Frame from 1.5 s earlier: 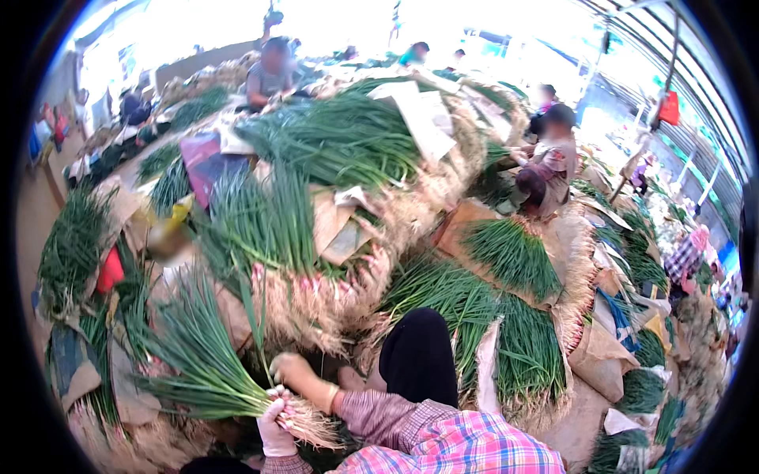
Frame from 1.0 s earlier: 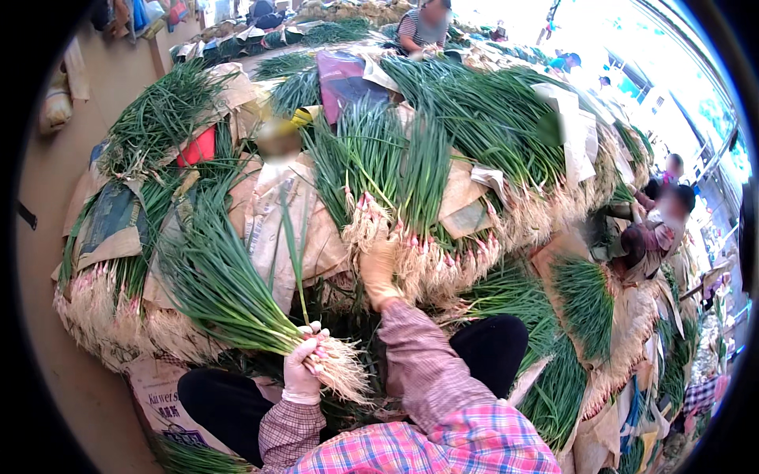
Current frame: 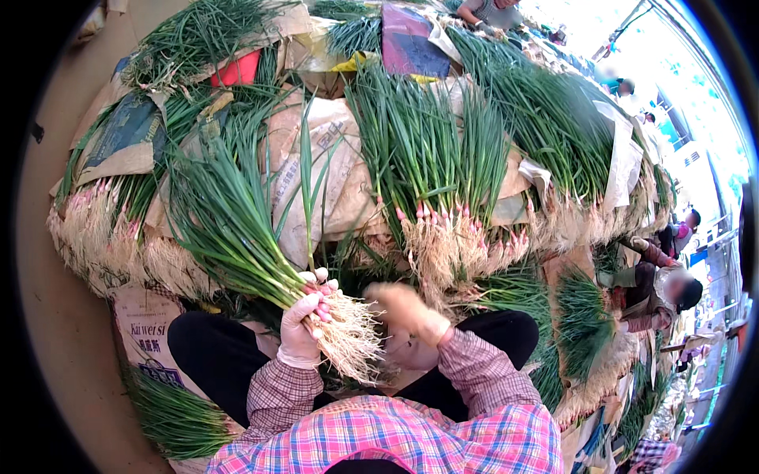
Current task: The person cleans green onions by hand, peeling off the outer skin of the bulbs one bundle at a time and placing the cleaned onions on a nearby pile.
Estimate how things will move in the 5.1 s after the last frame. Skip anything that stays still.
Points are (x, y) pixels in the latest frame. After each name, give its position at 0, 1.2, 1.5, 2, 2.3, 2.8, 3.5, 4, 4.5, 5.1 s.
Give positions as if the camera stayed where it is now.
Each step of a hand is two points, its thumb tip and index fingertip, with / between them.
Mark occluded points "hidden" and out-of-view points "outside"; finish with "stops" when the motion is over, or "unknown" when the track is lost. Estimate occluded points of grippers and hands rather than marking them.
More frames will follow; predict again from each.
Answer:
large bunch of green onions: (259, 261) (282, 271) (283, 266) (283, 266) (279, 263) (286, 266) (302, 261) (312, 256) (306, 261) (283, 262)
left hand: (315, 298)/(313, 273) (334, 305)/(337, 298) (338, 305)/(345, 294) (332, 311)/(337, 293) (328, 307)/(332, 274) (333, 300)/(339, 284) (350, 307)/(352, 298) (363, 306)/(364, 299) (359, 305)/(360, 299) (345, 304)/(351, 288)
right hand: (371, 300)/(370, 293) (335, 278)/(327, 266) (375, 245)/(372, 256) (358, 250)/(354, 253) (384, 218)/(394, 218) (339, 263)/(340, 260) (342, 266)/(342, 252) (362, 269)/(359, 268) (361, 269)/(359, 274) (386, 242)/(394, 241)

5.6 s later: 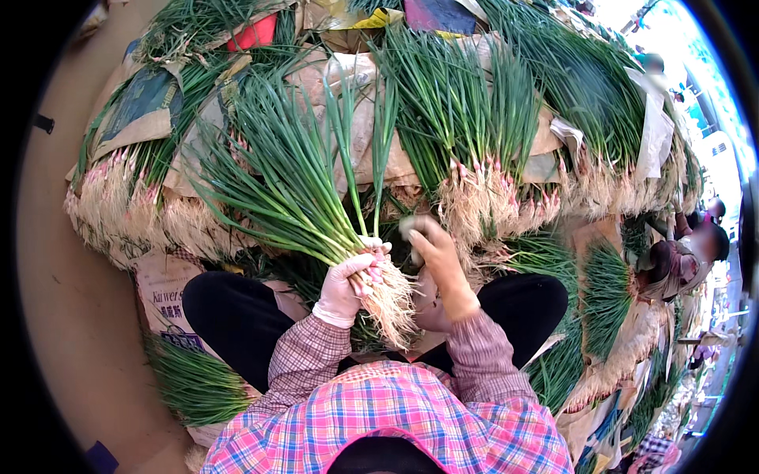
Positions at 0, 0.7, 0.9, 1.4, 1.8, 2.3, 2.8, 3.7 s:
large bunch of green onions: (308, 219) (317, 220) (317, 219) (323, 217) (320, 214) (330, 217) (328, 217) (335, 217)
left hand: (367, 255)/(375, 239) (374, 262)/(378, 251) (375, 263)/(381, 250) (373, 259)/(375, 244) (377, 258)/(381, 240) (381, 264)/(389, 250) stops
right hand: (398, 245)/(394, 227) (396, 197)/(401, 192) (376, 209)/(374, 207) (450, 205)/(455, 198) (502, 170)/(497, 165) (387, 231)/(385, 223) (403, 236)/(403, 233) (401, 224)/(396, 218)

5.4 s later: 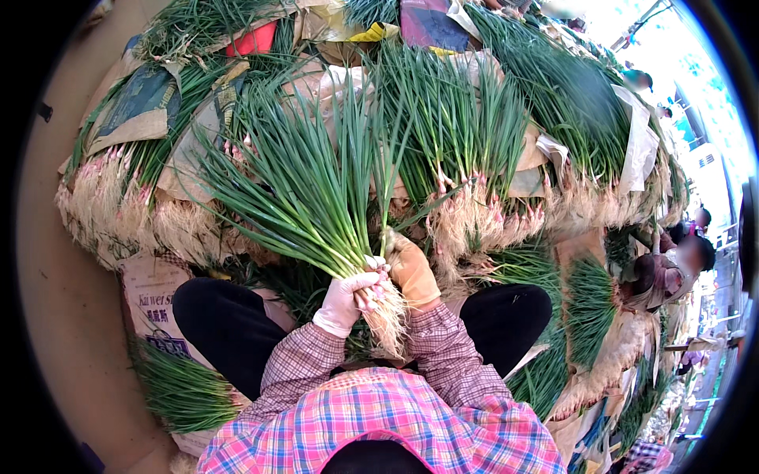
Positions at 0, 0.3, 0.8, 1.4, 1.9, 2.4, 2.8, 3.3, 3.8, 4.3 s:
large bunch of green onions: (328, 231) (333, 226) (324, 213) (343, 224) (358, 207) (362, 213) (361, 215) (363, 219) (355, 220) (354, 221)
small bunch of green onions: hidden hidden (340, 114) (175, 140) (214, 142) stops
left hand: (374, 275)/(380, 264) (374, 272)/(382, 259) (387, 271)/(393, 267) (397, 268)/(405, 267) (414, 262)/(419, 252) (405, 261)/(413, 252) (411, 264)/(416, 254) (403, 268)/(408, 239) (403, 264)/(409, 251) (399, 267)/(403, 252)
right hand: (388, 238)/(383, 229) (387, 246)/(396, 232) (363, 177)/(353, 148) (273, 186)/(264, 170) (453, 194)/(458, 193) (415, 230)/(414, 223) (408, 217)/(398, 215) (441, 164)/(452, 166) (401, 219)/(399, 217) (395, 216)/(394, 217)

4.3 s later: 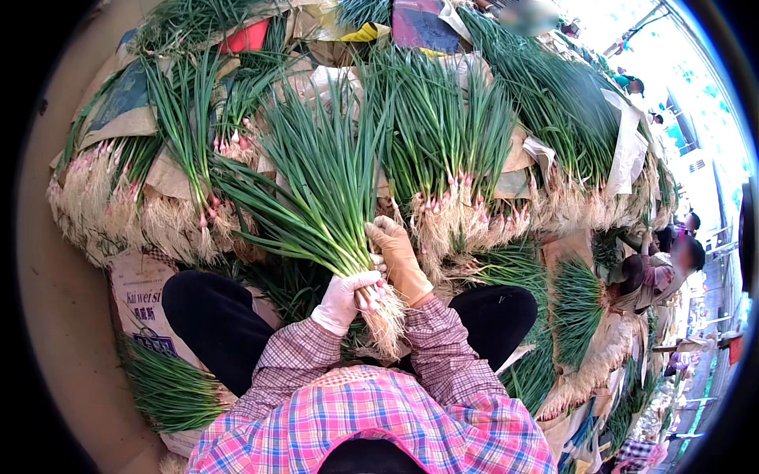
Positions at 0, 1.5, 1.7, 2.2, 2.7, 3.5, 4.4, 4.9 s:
large bunch of green onions: (330, 228) (329, 226) (331, 226) (329, 225) (333, 222) (337, 219) (330, 213) (326, 212)
left hand: (374, 274)/(379, 260) (368, 274)/(373, 255) (370, 274)/(377, 258) (372, 276)/(378, 259) (369, 271)/(377, 243) (371, 276)/(374, 258) (365, 267)/(371, 228) (361, 266)/(369, 235)
right hand: (371, 223)/(371, 225) (380, 226)/(373, 227) (374, 237)/(376, 234) (436, 140)/(432, 142) (424, 206)/(430, 197) (385, 218)/(375, 218) (532, 195)/(523, 186) (475, 206)/(480, 206)

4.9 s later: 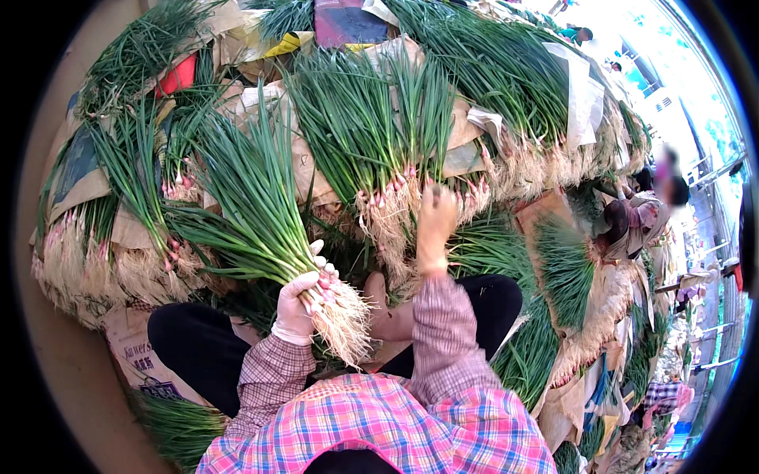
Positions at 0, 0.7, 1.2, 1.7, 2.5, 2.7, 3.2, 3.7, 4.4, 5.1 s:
large bunch of green onions: (273, 231) (285, 242) (280, 244) (278, 241) (278, 242) (277, 241) (285, 240) (275, 240) (285, 241) (281, 237)
left hand: (316, 277)/(322, 245) (328, 285)/(335, 265) (327, 284)/(335, 266) (324, 281)/(332, 250) (322, 285)/(329, 260) (320, 282)/(324, 250) (326, 280)/(335, 258) (313, 287)/(320, 253) (325, 285)/(333, 259) (318, 284)/(332, 252)
right hand: (430, 190)/(436, 189) (332, 229)/(326, 213) (341, 230)/(331, 230) (391, 167)/(398, 165) (355, 206)/(349, 208) (335, 224)/(341, 224) (330, 242)/(332, 236) (406, 188)/(412, 179) (352, 223)/(357, 225) (357, 222)/(357, 218)

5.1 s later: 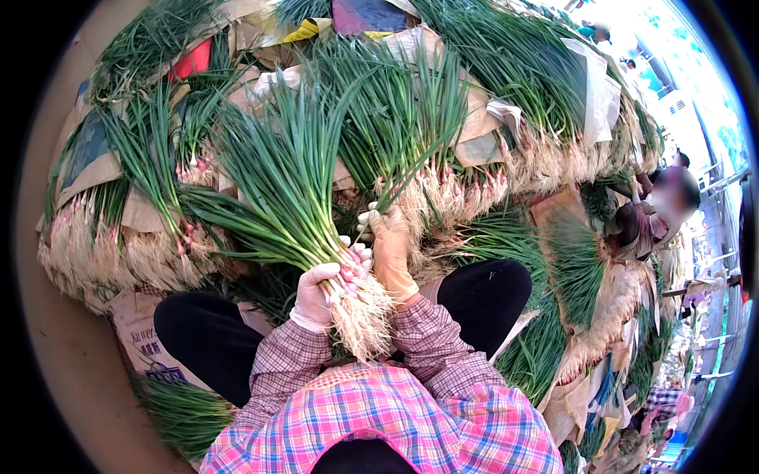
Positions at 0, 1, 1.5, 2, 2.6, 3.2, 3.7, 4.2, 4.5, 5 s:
left hand: (335, 269)/(350, 238) (336, 270)/(344, 243) (333, 273)/(344, 244) (343, 272)/(354, 252) (337, 269)/(358, 236) (339, 270)/(357, 246) (333, 264)/(357, 240) (345, 265)/(365, 247) (341, 273)/(361, 254) (334, 268)/(363, 240)
right hand: (374, 209)/(374, 205) (474, 159)/(472, 158) (439, 157)/(440, 163) (351, 229)/(355, 228) (437, 151)/(437, 155) (366, 205)/(362, 212) (420, 181)/(412, 188) (406, 203)/(399, 193) (361, 214)/(351, 218) (421, 150)/(427, 149)

